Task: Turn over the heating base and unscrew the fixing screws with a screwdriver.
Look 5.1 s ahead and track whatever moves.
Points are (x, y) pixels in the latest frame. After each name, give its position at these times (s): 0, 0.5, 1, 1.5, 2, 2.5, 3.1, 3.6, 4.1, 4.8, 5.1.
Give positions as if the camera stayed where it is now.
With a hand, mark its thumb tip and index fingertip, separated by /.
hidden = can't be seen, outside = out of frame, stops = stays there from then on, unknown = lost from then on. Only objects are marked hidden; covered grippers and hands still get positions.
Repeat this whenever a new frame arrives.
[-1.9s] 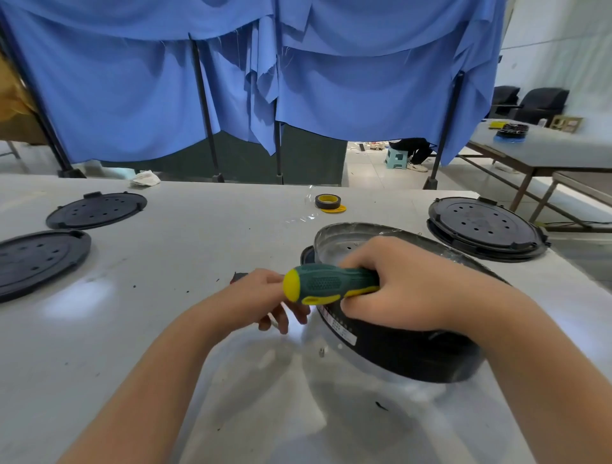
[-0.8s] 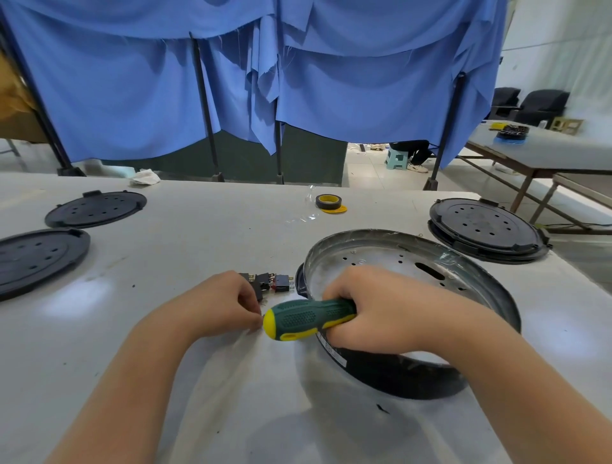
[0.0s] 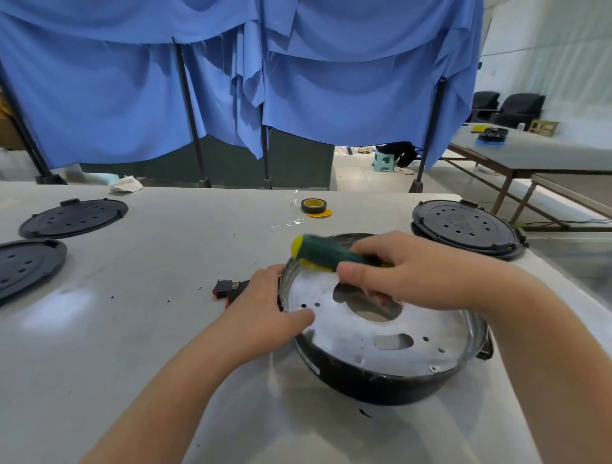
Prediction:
green and yellow screwdriver: (346, 258) (377, 238) (388, 250) (409, 249) (411, 246) (413, 246) (404, 249) (416, 242) (400, 244) (405, 248) (405, 250)
left hand: (318, 310)/(304, 270) (297, 281)/(276, 241) (387, 398)/(366, 362) (375, 335)/(365, 351) (334, 328)/(363, 334) (332, 327)/(361, 335) (330, 327)/(362, 334) (328, 328)/(362, 336) (341, 330)/(367, 333) (395, 315)/(415, 316) (392, 318)/(409, 316)
right hand: (329, 266)/(340, 283) (365, 219)/(352, 219) (378, 236)/(360, 230) (367, 256)/(405, 232) (376, 231)/(423, 240) (415, 241)/(394, 224) (361, 258)/(416, 228) (373, 245)/(397, 273) (349, 245)/(368, 285) (374, 267)/(394, 241) (392, 271)/(400, 256)

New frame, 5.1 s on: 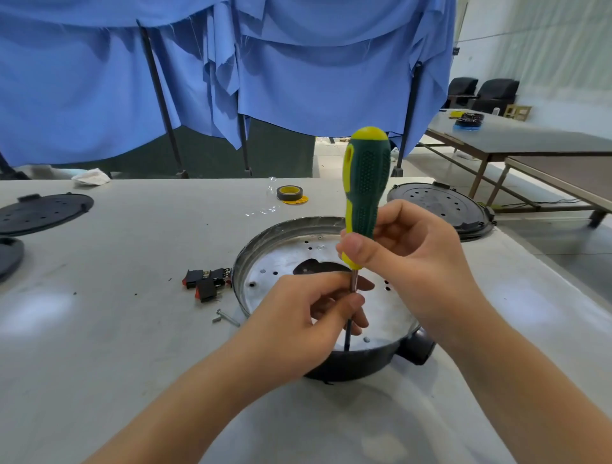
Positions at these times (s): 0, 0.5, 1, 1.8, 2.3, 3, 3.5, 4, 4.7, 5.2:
green and yellow screwdriver: (361, 225) (368, 227) (360, 228) (361, 227) (358, 224) (366, 223) (366, 223) (376, 224) (359, 225) (367, 224)
left hand: (356, 295)/(373, 293) (362, 301)/(370, 301) (350, 303)/(366, 305) (370, 306)/(370, 298) (375, 307)/(363, 298) (367, 308)/(361, 303) (374, 312)/(360, 307) (370, 315)/(362, 304) (362, 307)/(369, 298) (369, 314)/(359, 305)
right hand: (347, 246)/(357, 231) (341, 254)/(345, 232) (363, 241)/(333, 221) (357, 257)/(345, 223) (356, 241)/(344, 221) (355, 242)/(339, 212) (349, 247)/(337, 221) (351, 259)/(339, 212) (357, 243)/(339, 215) (342, 255)/(338, 222)

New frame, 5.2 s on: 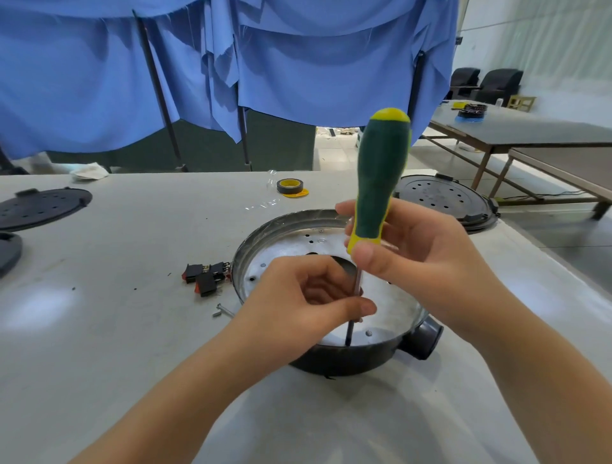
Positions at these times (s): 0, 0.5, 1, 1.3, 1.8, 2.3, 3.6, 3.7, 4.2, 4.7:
green and yellow screwdriver: (370, 215) (359, 216) (361, 215) (365, 216) (388, 191) (380, 202) (372, 209) (372, 208) (369, 209) (360, 211)
left hand: (371, 307)/(361, 299) (377, 308)/(360, 297) (364, 297)/(371, 290) (380, 309)/(357, 296) (332, 282)/(367, 278) (347, 330)/(354, 329) (351, 342)/(348, 339) (351, 342)/(348, 339) (350, 340)/(347, 338) (352, 318)/(373, 308)
right hand: (344, 247)/(339, 213) (354, 251)/(340, 217) (358, 243)/(339, 206) (351, 258)/(337, 217) (382, 219)/(365, 189) (377, 224)/(359, 199) (361, 241)/(356, 213) (360, 239)/(356, 211) (339, 262)/(359, 218) (364, 238)/(332, 214)

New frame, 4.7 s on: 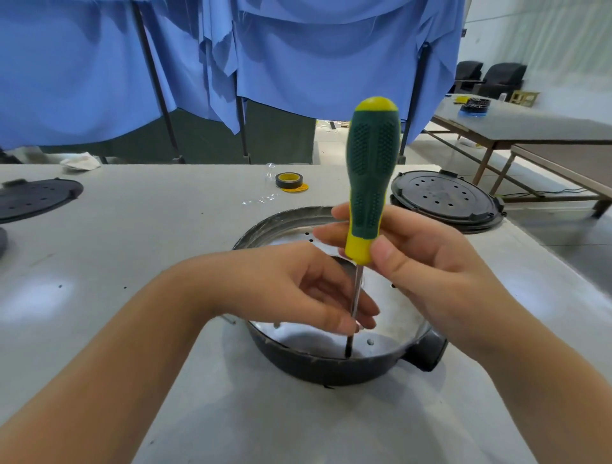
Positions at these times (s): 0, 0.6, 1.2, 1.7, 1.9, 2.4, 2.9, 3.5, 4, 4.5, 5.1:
green and yellow screwdriver: (365, 212) (376, 216) (371, 215) (379, 214) (380, 217) (372, 216) (375, 214) (422, 181) (396, 198) (395, 199) (398, 195)
left hand: (354, 326)/(376, 316) (358, 320)/(381, 305) (362, 324)/(365, 312) (363, 333)/(357, 318) (357, 334)/(372, 317) (358, 332)/(368, 323) (369, 337)/(355, 328) (338, 354)/(353, 351) (352, 356)/(352, 359) (351, 354)/(362, 361) (348, 351)/(357, 361)
right hand: (370, 242)/(335, 215) (377, 239)/(351, 204) (365, 243)/(344, 200) (352, 257)/(341, 201) (361, 258)/(355, 200) (369, 246)/(348, 193) (361, 252)/(348, 192) (402, 212)/(398, 162) (368, 231)/(376, 186) (376, 231)/(377, 187) (376, 227)/(378, 185)

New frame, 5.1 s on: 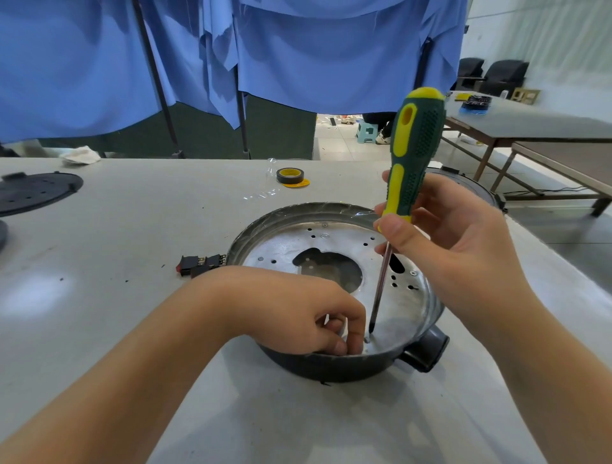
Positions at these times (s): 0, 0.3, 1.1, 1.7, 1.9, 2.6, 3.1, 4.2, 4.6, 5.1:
green and yellow screwdriver: (404, 188) (428, 176) (416, 185) (396, 198) (396, 195) (381, 201) (377, 202) (375, 200) stops
left hand: (351, 344)/(360, 354) (356, 343)/(363, 347) (357, 339)/(356, 343) (350, 339)/(350, 334) (349, 338)/(349, 336) (370, 328)/(373, 319) (369, 320)/(366, 313) (379, 317)/(356, 305) (377, 314)/(354, 305) (376, 310)/(360, 304)
right hand: (381, 220)/(384, 178) (408, 202)/(406, 163) (400, 213)/(396, 173) (370, 232)/(373, 191) (368, 237)/(372, 189) (367, 234)/(351, 188) (361, 232)/(343, 204) (360, 254)/(352, 205) (356, 250)/(350, 203) (360, 248)/(346, 200)

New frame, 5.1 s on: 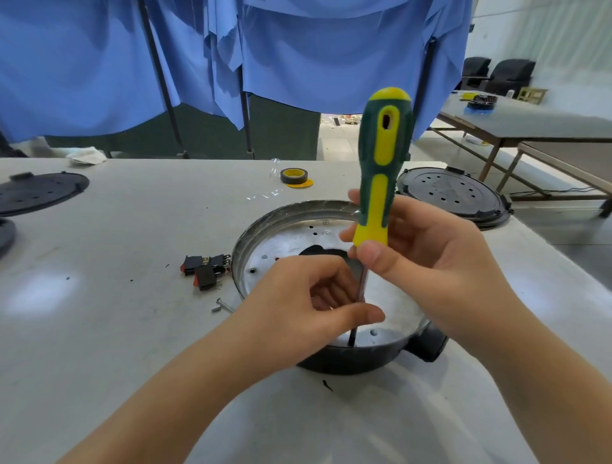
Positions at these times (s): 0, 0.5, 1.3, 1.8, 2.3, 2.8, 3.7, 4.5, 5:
green and yellow screwdriver: (376, 201) (392, 202) (421, 190) (417, 193) (425, 191) (413, 200) (412, 202) (410, 203) (415, 185)
long silver screw: hidden hidden hidden hidden hidden hidden (355, 350) (261, 263) (200, 316)
left hand: (380, 312)/(364, 305) (359, 287)/(380, 293) (353, 333)/(368, 347) unknown
right hand: (365, 249)/(350, 201) (378, 237)/(358, 188) (406, 206)/(399, 180) (402, 209)/(394, 184) (414, 207)/(398, 179) (402, 211)/(387, 191) (402, 211)/(388, 189) (398, 212)/(385, 187) (404, 198)/(386, 166)

